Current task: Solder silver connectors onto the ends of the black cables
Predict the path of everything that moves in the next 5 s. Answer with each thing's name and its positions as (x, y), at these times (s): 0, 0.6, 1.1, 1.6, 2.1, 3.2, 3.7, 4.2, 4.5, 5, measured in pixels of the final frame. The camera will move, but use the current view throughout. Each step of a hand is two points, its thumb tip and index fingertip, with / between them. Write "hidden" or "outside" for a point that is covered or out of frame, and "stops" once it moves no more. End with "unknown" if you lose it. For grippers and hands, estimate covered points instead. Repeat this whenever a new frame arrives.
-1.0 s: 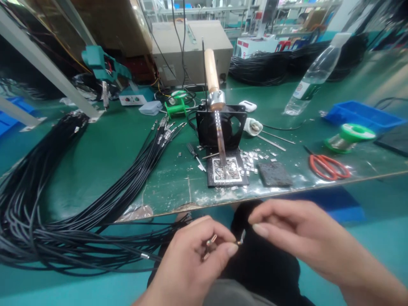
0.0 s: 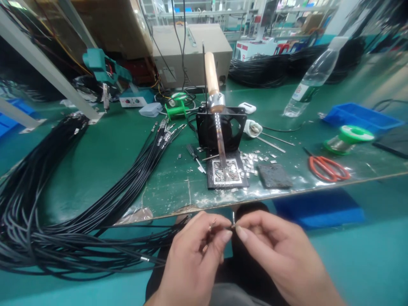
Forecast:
black cable with silver connector: (223, 229) (222, 229) (215, 233) (213, 224) (203, 205) (205, 218) (217, 229) (221, 237) (222, 237) (219, 233)
dark gray square pad: (273, 176) (273, 176) (273, 176) (273, 176) (233, 198) (234, 203) (274, 179) stops
left hand: (228, 229)/(230, 230) (227, 228)/(230, 233) (225, 229)/(221, 233) (230, 223)/(222, 225) (217, 198)/(214, 203) (216, 213)/(217, 218) (227, 225)/(225, 234) (232, 235)/(234, 239) (234, 237)/(236, 244) (229, 228)/(231, 241)
right hand: (237, 228)/(236, 237) (234, 228)/(233, 235) (242, 221)/(242, 229) (271, 179)/(284, 177) (236, 194)/(234, 187) (242, 202)/(240, 195) (279, 202)/(281, 200) (240, 238)/(236, 241) (239, 234)/(238, 246) (236, 237)/(233, 247)

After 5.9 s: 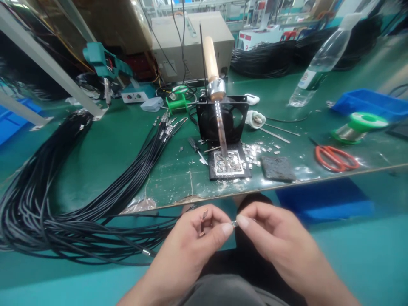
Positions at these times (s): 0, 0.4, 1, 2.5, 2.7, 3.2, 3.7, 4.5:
left hand: (235, 222)/(228, 232) (234, 222)/(227, 233) (235, 225)/(229, 234) (236, 230)/(234, 237) (238, 233)/(235, 235) (240, 228)/(233, 235) (238, 223)/(233, 234) (237, 220)/(232, 231)
right hand: (234, 219)/(239, 232) (234, 215)/(238, 230) (233, 216)/(238, 231) (242, 234)/(240, 243) (244, 230)/(242, 238) (238, 220)/(240, 233) (237, 217)/(242, 233) (237, 214)/(244, 232)

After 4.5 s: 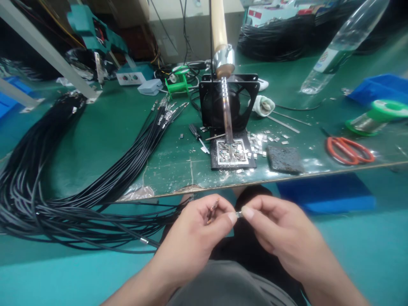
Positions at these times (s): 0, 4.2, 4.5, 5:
black cable with silver connector: (226, 215) (218, 177) (218, 173) (219, 169)
left hand: (239, 211)/(232, 222) (235, 172)/(227, 185) (233, 168)/(225, 180) (231, 165)/(225, 176)
right hand: (239, 205)/(246, 224) (252, 187)/(254, 196) (246, 177)/(244, 182) (243, 173)/(238, 177)

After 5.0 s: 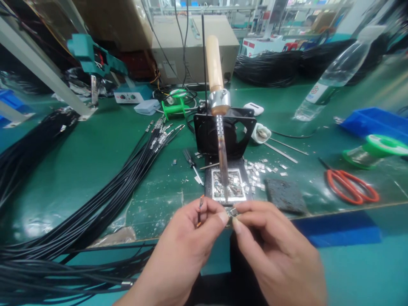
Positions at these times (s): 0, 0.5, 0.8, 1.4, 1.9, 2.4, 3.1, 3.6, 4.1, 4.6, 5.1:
black cable with silver connector: (215, 213) (214, 210) (214, 208) (213, 205) (213, 204) (213, 203) (213, 205) (219, 226) (223, 249) (224, 256) (224, 252)
left hand: (228, 210)/(222, 222) (229, 207)/(222, 219) (228, 204)/(220, 216) (228, 201)/(219, 212) (228, 201)/(218, 212) (228, 199)/(218, 211) (229, 201)/(218, 214) (234, 226)/(227, 233) (237, 245)/(226, 262) (238, 255)/(231, 272) (236, 249)/(233, 266)
right hand: (242, 221)/(237, 228) (241, 216)/(237, 224) (239, 214)/(234, 222) (238, 210)/(234, 218) (239, 208)/(233, 215) (238, 210)/(234, 217) (239, 211)/(235, 218) (251, 226)/(248, 232) (249, 253)/(241, 244) (248, 256)/(239, 253) (242, 255)/(237, 259)

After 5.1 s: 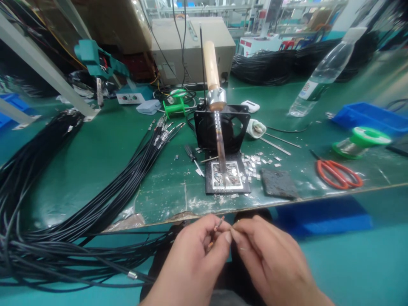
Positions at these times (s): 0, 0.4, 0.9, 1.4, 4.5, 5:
black cable with silver connector: (223, 231) (225, 242) (226, 240) (226, 241) (216, 234) (217, 237)
left hand: (233, 228)/(232, 243) (234, 239)/(236, 249) (231, 238)/(234, 249) (226, 239)/(233, 249) (227, 230)/(225, 245) (228, 233)/(229, 245)
right hand: (239, 232)/(235, 235) (243, 237)/(242, 251) (241, 242)/(234, 253) (238, 238)/(235, 255) unknown

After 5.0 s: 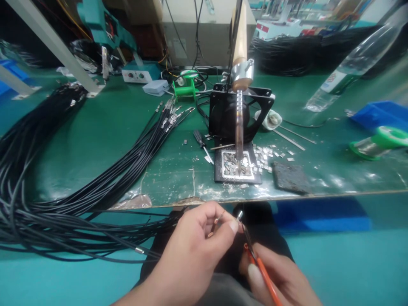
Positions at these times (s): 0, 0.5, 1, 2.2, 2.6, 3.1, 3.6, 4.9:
black cable with silver connector: (226, 223) (226, 224) (226, 225) (226, 225) (227, 222) (227, 232) (231, 236) (234, 264)
red-handled scissors: hidden (257, 268) (256, 268) (256, 270) (341, 218) (341, 178) (351, 183) (351, 183)
left hand: (238, 220)/(237, 232) (240, 221)/(238, 233) (238, 222)/(236, 233) (240, 223)/(236, 236) (238, 218)/(237, 231) (243, 227)/(237, 241) (246, 234)/(241, 244) (245, 282)/(245, 296)

